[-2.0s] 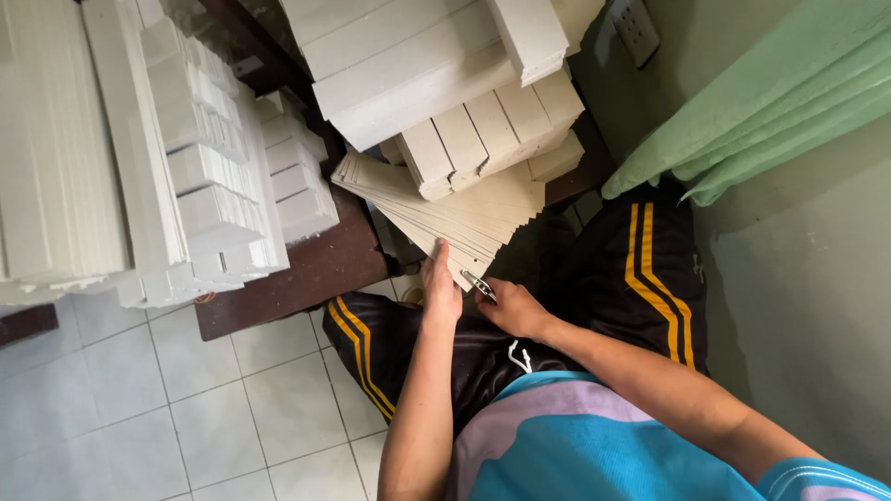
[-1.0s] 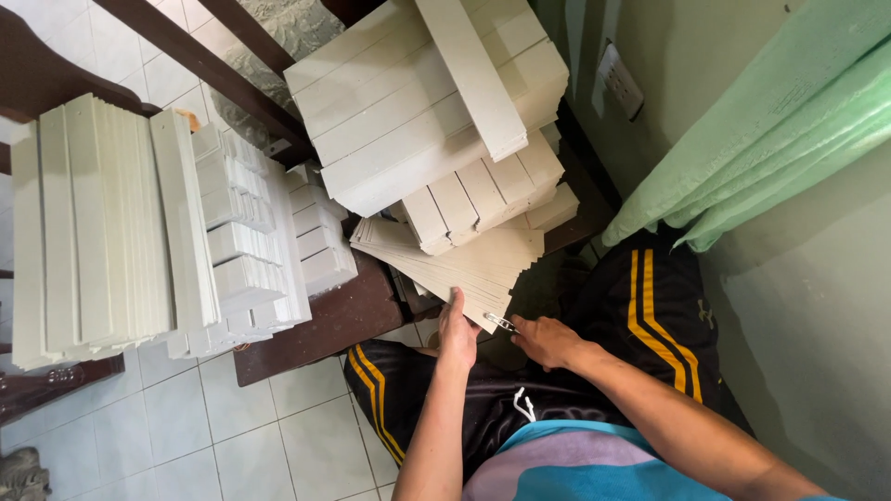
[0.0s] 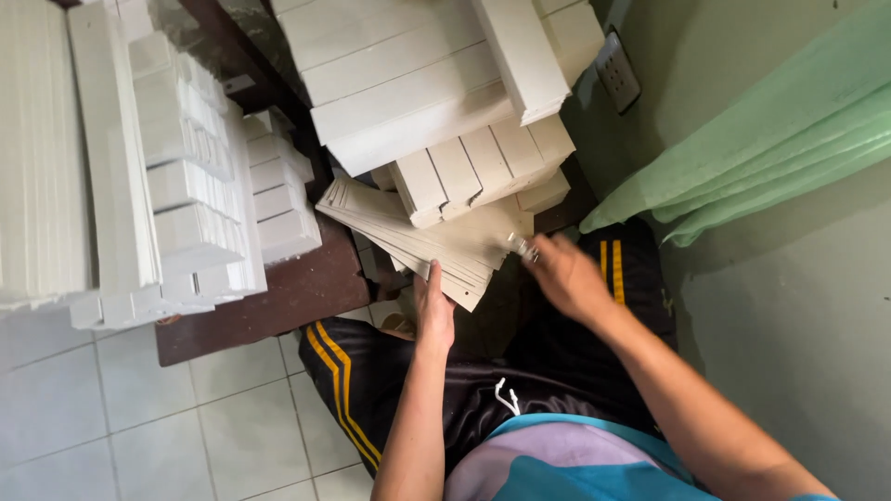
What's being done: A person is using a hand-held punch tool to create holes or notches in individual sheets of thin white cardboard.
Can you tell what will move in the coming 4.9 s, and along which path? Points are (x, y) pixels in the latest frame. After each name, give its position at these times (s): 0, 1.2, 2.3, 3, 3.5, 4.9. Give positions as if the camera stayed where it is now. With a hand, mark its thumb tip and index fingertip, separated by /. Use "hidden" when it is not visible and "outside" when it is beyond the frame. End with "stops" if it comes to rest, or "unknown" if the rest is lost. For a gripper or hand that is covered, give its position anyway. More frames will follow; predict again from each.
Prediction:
metal hand-held hole punch: (523, 248) (497, 242) (475, 269) (460, 273) (349, 276) (322, 297)
bundle of white cardboard strips: (425, 239) (406, 228) (398, 253) (390, 265) (310, 264) (263, 346)
left hand: (433, 262)/(422, 264) (470, 240)/(445, 244) (443, 300)/(405, 278) (433, 315)/(402, 297) (377, 331)/(339, 309) (295, 335)/(265, 315)
right hand: (528, 270)/(527, 250) (486, 254)/(492, 254) (471, 285)/(467, 292) (451, 285)/(450, 295) (344, 297)/(340, 301) (334, 306)/(301, 281)

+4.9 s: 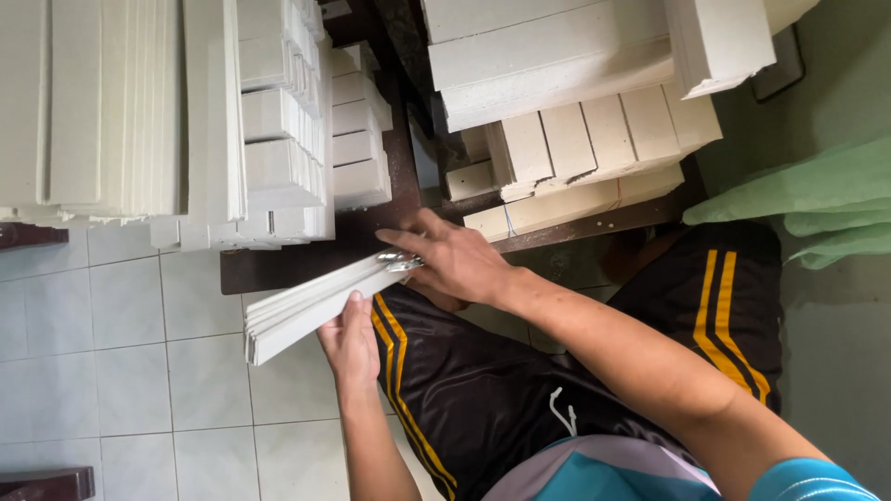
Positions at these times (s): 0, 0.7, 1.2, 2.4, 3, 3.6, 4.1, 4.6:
metal hand-held hole punch: (400, 260) (368, 254) (375, 254) (594, 276) stops
bundle of white cardboard strips: (331, 299) (366, 258) (376, 246) (326, 288) outside (202, 38) (200, 55) (200, 55)
bundle of white cardboard strips: (724, 35) (724, 35) (724, 35) (724, 35) (724, 35) (724, 35) (724, 35) outside
stack of white cardboard strips: (702, 49) (702, 49) (702, 49) (702, 49) (702, 49) (702, 49) (702, 49) outside
left hand: (362, 293)/(334, 267) (308, 330)/(287, 313) (363, 263)/(361, 241) (360, 324)/(328, 298) (209, 49)/(143, 26) (297, 43)/outside (694, 90)/outside (632, 154)/(676, 102)
right hand: (410, 271)/(381, 239) (406, 268)/(379, 230) (401, 245)/(381, 219) (587, 287)/(576, 263) (592, 282)/(585, 270) stops

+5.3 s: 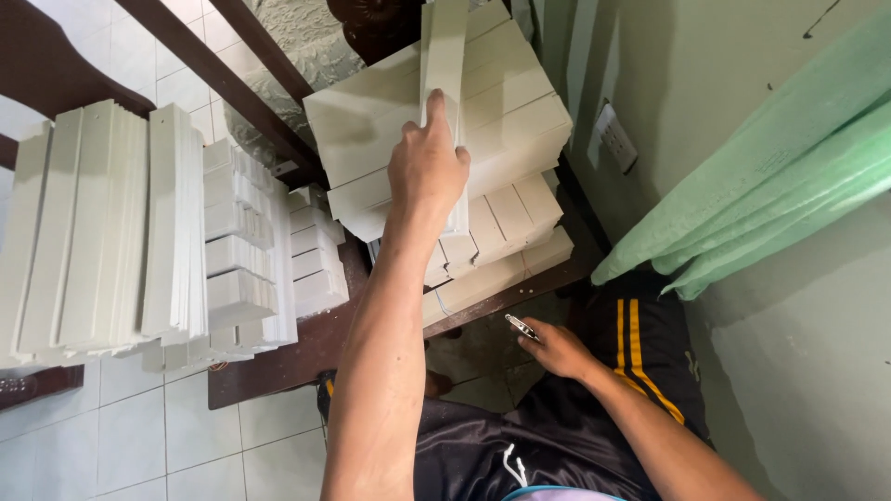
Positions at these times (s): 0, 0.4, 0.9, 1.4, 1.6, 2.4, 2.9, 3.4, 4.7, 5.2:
bundle of white cardboard strips: (441, 97) (435, 97) (432, 102) (429, 102) (415, 93) (336, 175) (374, 319) (422, 310) (413, 289) (413, 291)
left hand: (457, 148)/(436, 92) (448, 146)/(425, 97) (452, 149)/(429, 102) (450, 150)/(426, 103) (441, 149)/(415, 100) (350, 201)/(328, 166) (407, 336)/(377, 329) (438, 314)/(429, 311) (450, 312)/(466, 297) (457, 315)/(464, 304)
right hand: (519, 340)/(516, 335) (517, 338)/(517, 336) (517, 339)/(519, 338) (519, 339)/(518, 337) (519, 339)/(517, 336) (522, 343)/(520, 339) (518, 348)/(517, 342) (518, 346)/(517, 340) (523, 352)/(534, 354) (532, 358)/(548, 361)

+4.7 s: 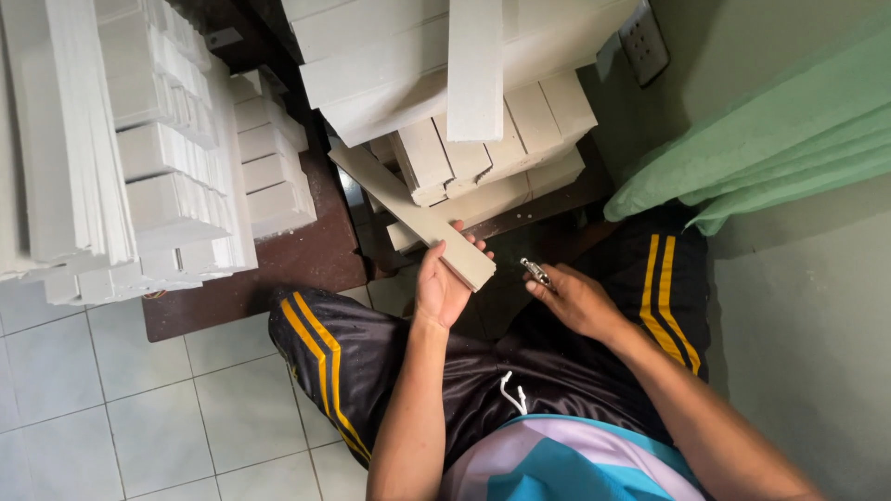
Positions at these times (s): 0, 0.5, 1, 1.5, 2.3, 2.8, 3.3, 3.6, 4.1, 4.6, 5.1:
metal hand-held hole punch: (536, 273) (531, 273) (512, 272) (498, 269) (509, 253) (514, 267) (508, 274) (498, 270) (500, 266) (505, 272) (494, 275)
left hand: (444, 240)/(461, 223) (451, 243)/(456, 230) (458, 239)/(446, 231) (463, 240)/(450, 231) (465, 232)/(451, 226) (456, 237)/(444, 228) stops
right hand: (524, 285)/(533, 286) (532, 291)/(545, 293) (517, 288)/(527, 295) (498, 291)/(511, 290) (517, 273)/(520, 269) (517, 284)/(524, 288) (512, 289)/(520, 298) (501, 285)/(511, 292) (503, 285)/(506, 279) (509, 292)/(516, 286) (491, 294)/(501, 296)

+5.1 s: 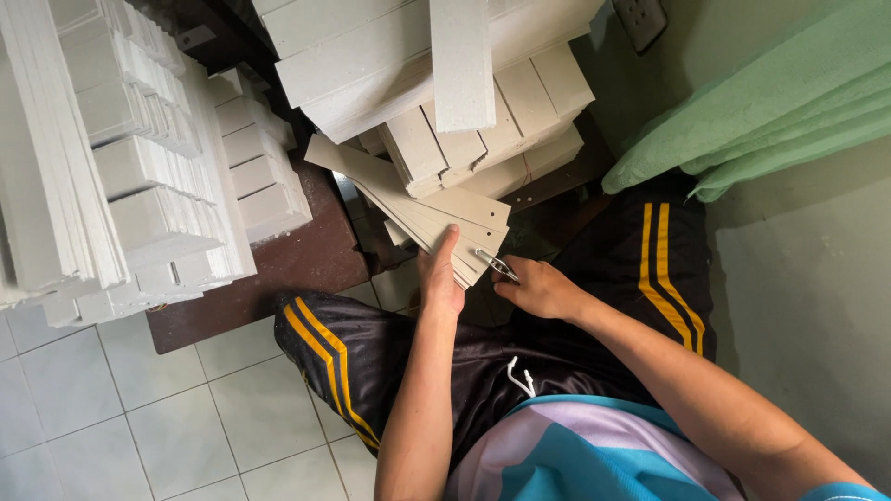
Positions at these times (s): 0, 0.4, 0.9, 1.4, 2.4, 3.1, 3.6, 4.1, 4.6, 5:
metal hand-held hole punch: (497, 264) (502, 257) (506, 256) (499, 266) (503, 252) (496, 270) (503, 249) (519, 259) (509, 268) (515, 257)
left hand: (459, 227)/(439, 226) (457, 225)/(442, 221) (439, 223)/(440, 219) (450, 230)/(441, 225) (454, 233)/(436, 230) (456, 229)/(438, 227) (457, 229)/(441, 225) (438, 227)/(438, 217) (448, 234)/(437, 228) (446, 233)/(435, 229)
right hand: (496, 285)/(506, 286) (505, 277)/(509, 267) (511, 276)/(522, 273) (500, 280)/(518, 290) (509, 272)/(514, 269) (491, 290)/(496, 288) (515, 268)/(524, 258) (520, 278)/(531, 277) (513, 285)/(524, 292) (515, 275)/(525, 283)

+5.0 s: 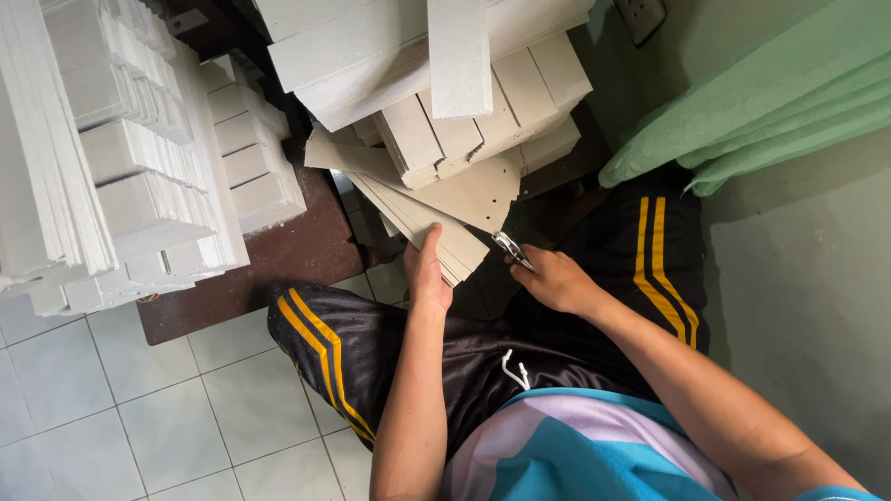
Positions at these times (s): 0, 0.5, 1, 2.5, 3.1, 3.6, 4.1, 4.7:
metal hand-held hole punch: (511, 249) (499, 262) (491, 256) (491, 258) (499, 250) (496, 260) (492, 257) (498, 252)
right hand: (510, 268)/(521, 275) (502, 274)/(509, 282) (493, 279)/(494, 273) (491, 281)/(492, 276) (503, 270)/(517, 269) (495, 273)/(507, 284) (493, 279)/(493, 275) (502, 269)/(510, 272)

